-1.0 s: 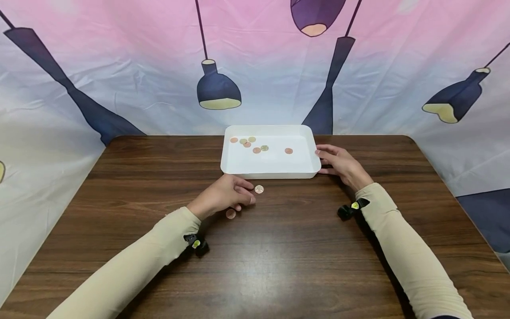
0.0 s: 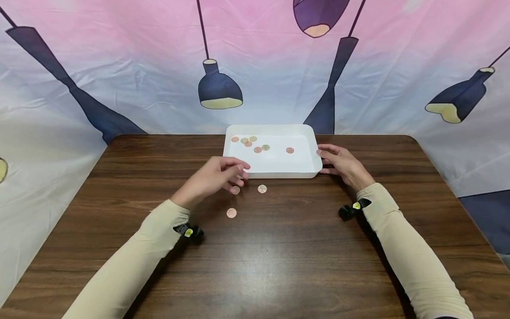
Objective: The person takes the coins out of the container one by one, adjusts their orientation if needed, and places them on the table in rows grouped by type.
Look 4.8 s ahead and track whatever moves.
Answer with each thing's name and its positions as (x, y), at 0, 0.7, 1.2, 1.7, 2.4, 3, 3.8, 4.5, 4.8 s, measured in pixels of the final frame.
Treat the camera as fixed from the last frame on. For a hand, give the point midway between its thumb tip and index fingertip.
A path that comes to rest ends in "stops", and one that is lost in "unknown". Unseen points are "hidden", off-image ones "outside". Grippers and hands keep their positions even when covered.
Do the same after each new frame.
left hand: (240, 171) (246, 179) (229, 145) (248, 145) (251, 149) stops

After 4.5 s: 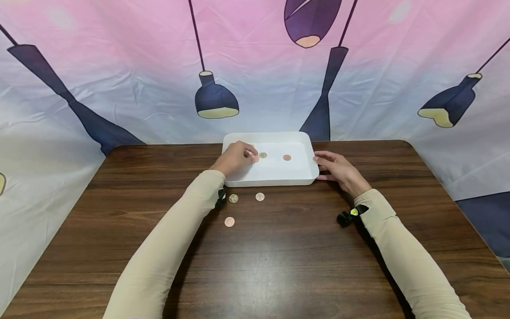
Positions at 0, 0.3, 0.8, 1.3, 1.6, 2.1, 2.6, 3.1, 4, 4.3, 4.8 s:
copper coin: (255, 158) (255, 159) (254, 158) (254, 159) (253, 160) (255, 159) (257, 171) (258, 191) (248, 203) (248, 207) (253, 210)
left hand: (249, 157) (249, 159) (248, 160) (249, 160) (247, 162) (251, 160) (254, 175) (253, 195) (243, 208) (244, 209) (248, 212)

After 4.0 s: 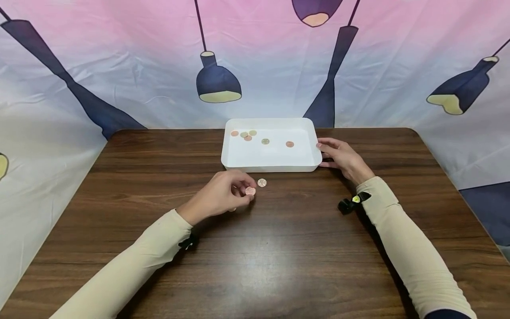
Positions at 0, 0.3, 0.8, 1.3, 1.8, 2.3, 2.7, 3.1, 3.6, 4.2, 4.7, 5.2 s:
copper coin: (250, 191) (250, 195) (255, 197) (261, 202) (263, 206) stops
left hand: (245, 195) (246, 196) (251, 199) (256, 204) (259, 208) (259, 209) (259, 208) (255, 198) (234, 154) (237, 142) (242, 137) (245, 145)

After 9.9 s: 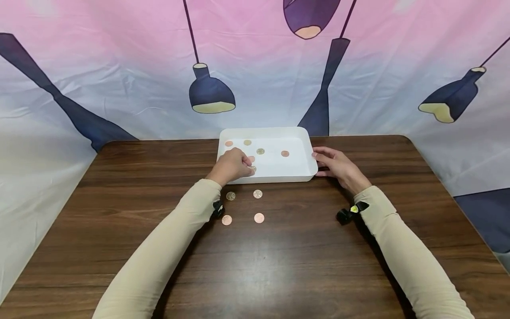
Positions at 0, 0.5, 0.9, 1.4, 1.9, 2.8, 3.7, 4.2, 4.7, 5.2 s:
gold coin: (252, 168) (253, 169) (254, 168) (252, 162) (253, 160) (254, 160) (254, 161) (257, 160) (270, 180) (280, 187)
left hand: (244, 171) (245, 171) (246, 170) (243, 163) (245, 163) (249, 160) (250, 162) (252, 162) (266, 182) (277, 189)

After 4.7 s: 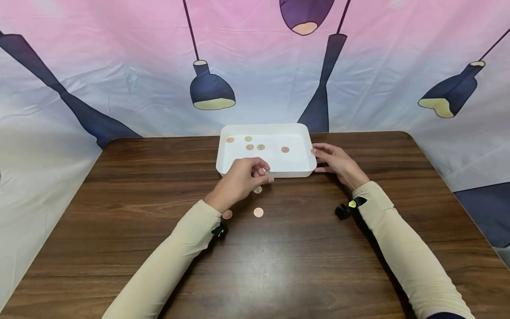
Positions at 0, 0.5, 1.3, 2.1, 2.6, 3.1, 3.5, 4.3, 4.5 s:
gold coin: (269, 175) (279, 182) (280, 183) (283, 189) (283, 190) (278, 189) stops
left hand: (264, 177) (276, 184) (279, 186) (281, 193) (281, 194) (275, 194) (273, 196) stops

